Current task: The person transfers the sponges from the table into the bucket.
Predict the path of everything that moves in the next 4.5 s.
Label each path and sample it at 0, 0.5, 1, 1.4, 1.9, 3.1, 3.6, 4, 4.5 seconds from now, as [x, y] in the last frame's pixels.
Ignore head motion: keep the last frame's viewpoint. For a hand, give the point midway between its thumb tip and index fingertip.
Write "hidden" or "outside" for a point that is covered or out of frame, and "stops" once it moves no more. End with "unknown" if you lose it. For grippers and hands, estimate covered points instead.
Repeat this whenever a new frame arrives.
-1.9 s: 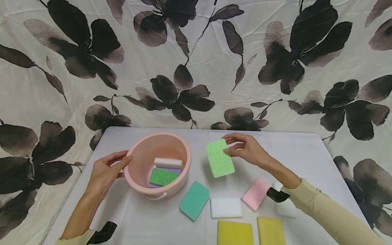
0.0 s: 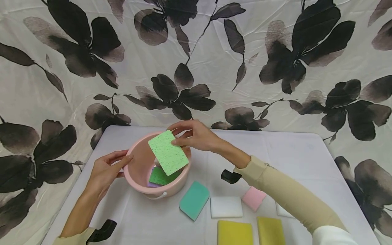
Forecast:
light green porous sponge: [168, 152] [162, 162] [160, 170] [160, 173] stops
right hand: [166, 137] [157, 146] [150, 158] [147, 163] [149, 164] [164, 152] [178, 151] [188, 157] [191, 168]

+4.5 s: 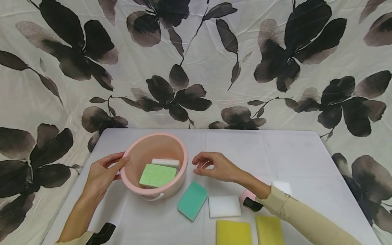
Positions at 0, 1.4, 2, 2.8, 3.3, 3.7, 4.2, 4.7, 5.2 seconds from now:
teal scrub sponge: [193, 201] [196, 203] [196, 202] [194, 197] [185, 185] [176, 173] [165, 161] [157, 154] [153, 156]
right hand: [188, 169] [191, 190] [195, 189] [195, 181] [190, 168] [182, 158] [173, 150] [164, 145] [156, 149]

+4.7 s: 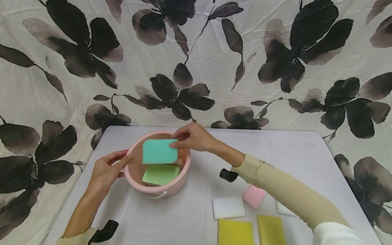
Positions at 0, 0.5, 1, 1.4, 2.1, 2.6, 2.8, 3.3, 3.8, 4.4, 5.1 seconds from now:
right hand: [167, 142] [159, 147] [161, 150] [166, 150] [166, 149] [179, 148] [185, 149] [198, 157] [206, 170] [212, 186] [217, 202]

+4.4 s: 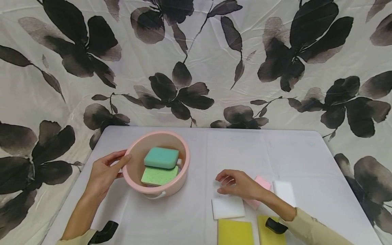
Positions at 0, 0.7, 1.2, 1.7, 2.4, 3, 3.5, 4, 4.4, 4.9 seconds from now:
white rectangular sponge: [228, 208] [228, 209] [229, 208] [224, 199] [214, 186] [201, 173] [186, 162] [172, 156] [162, 156] [157, 166]
right hand: [212, 186] [217, 202] [217, 198] [215, 190] [206, 176] [196, 161] [183, 151] [170, 145] [159, 146] [152, 156]

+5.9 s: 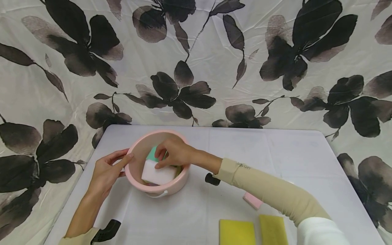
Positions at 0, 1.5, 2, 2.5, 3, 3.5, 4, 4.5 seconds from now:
right hand: [152, 163] [186, 154] [201, 164] [215, 180] [222, 201] [225, 222] [227, 227] [225, 216]

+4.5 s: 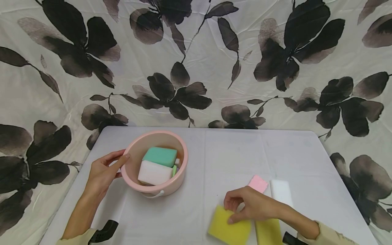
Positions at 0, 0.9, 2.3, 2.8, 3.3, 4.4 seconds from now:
yellow sponge: [230, 227] [209, 195] [169, 146] [161, 147] [159, 152] [161, 154]
right hand: [221, 215] [205, 181] [170, 136] [161, 138] [156, 142] [168, 145]

